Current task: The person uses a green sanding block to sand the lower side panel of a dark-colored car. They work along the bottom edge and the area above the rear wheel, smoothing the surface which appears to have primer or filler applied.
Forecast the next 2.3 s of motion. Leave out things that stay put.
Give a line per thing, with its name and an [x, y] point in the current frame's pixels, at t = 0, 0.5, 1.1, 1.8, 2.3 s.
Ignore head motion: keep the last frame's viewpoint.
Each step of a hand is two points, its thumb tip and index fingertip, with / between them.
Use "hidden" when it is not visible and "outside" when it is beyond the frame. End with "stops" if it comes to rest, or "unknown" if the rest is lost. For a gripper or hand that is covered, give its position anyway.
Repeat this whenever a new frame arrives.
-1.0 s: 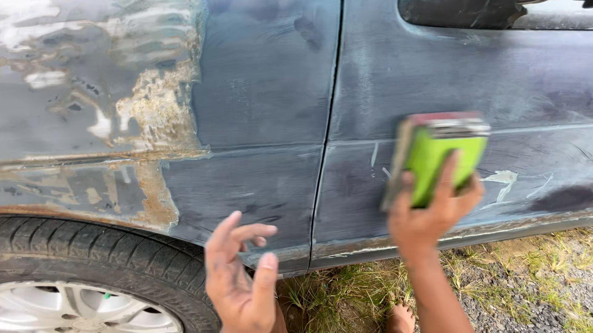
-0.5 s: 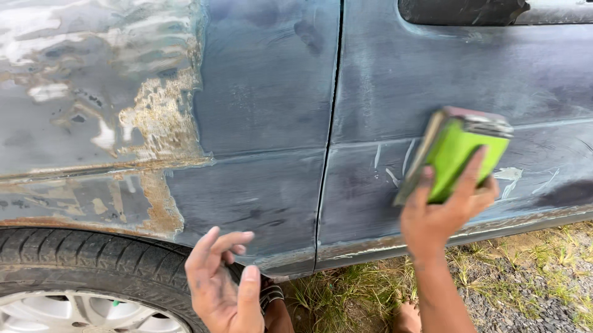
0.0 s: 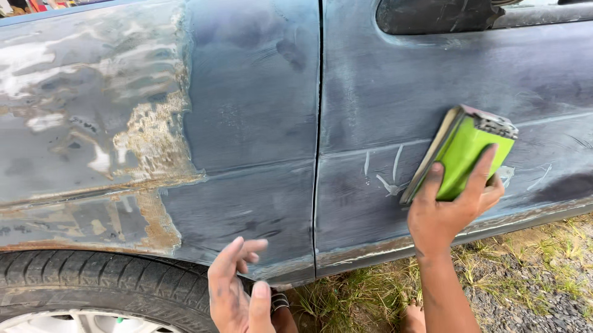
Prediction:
green sanding block: [463, 155] [444, 159] [435, 166] [386, 202] [246, 204]
left hand: [264, 282]/[245, 242] [250, 273]/[239, 236] [255, 286]/[245, 251] [412, 228]/[422, 213] [276, 221]/[284, 210]
right hand: [422, 170]/[476, 154] [399, 175]/[449, 156] [420, 190]/[430, 173] [412, 215]/[417, 185] [407, 213]/[437, 179]

